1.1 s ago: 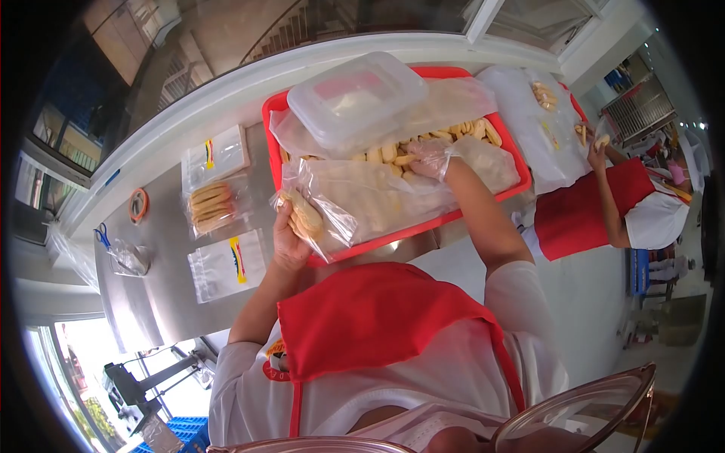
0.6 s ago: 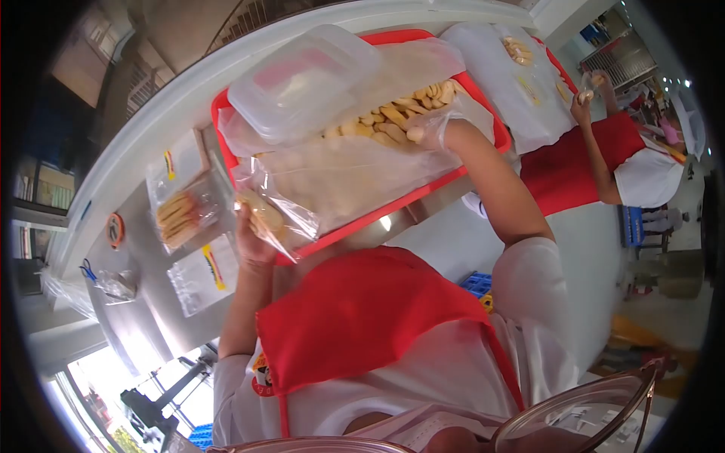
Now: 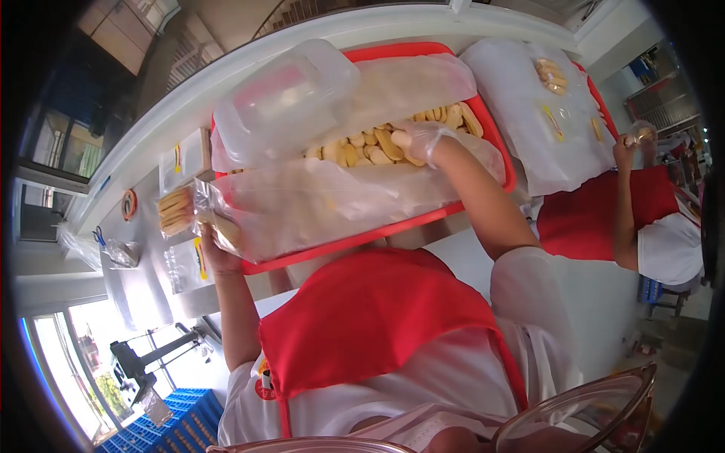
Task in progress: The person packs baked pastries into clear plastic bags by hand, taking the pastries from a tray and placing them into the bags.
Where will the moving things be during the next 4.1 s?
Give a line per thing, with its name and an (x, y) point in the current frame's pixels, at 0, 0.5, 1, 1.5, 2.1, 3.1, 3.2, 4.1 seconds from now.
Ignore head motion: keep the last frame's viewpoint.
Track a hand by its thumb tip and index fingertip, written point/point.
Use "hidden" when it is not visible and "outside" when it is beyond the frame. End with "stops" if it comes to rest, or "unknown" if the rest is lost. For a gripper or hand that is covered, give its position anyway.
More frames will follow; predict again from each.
handful of oblong pastries: (401, 139) (394, 145) (411, 153) (404, 119) (409, 135) (389, 136) (389, 139) (402, 138)
right hand: (406, 145)/(403, 129) (405, 159)/(399, 139) (443, 157)/(430, 141) (421, 125)/(424, 120) (428, 141)/(429, 135) (394, 145)/(399, 133) (398, 146)/(401, 134) (428, 142)/(438, 134)

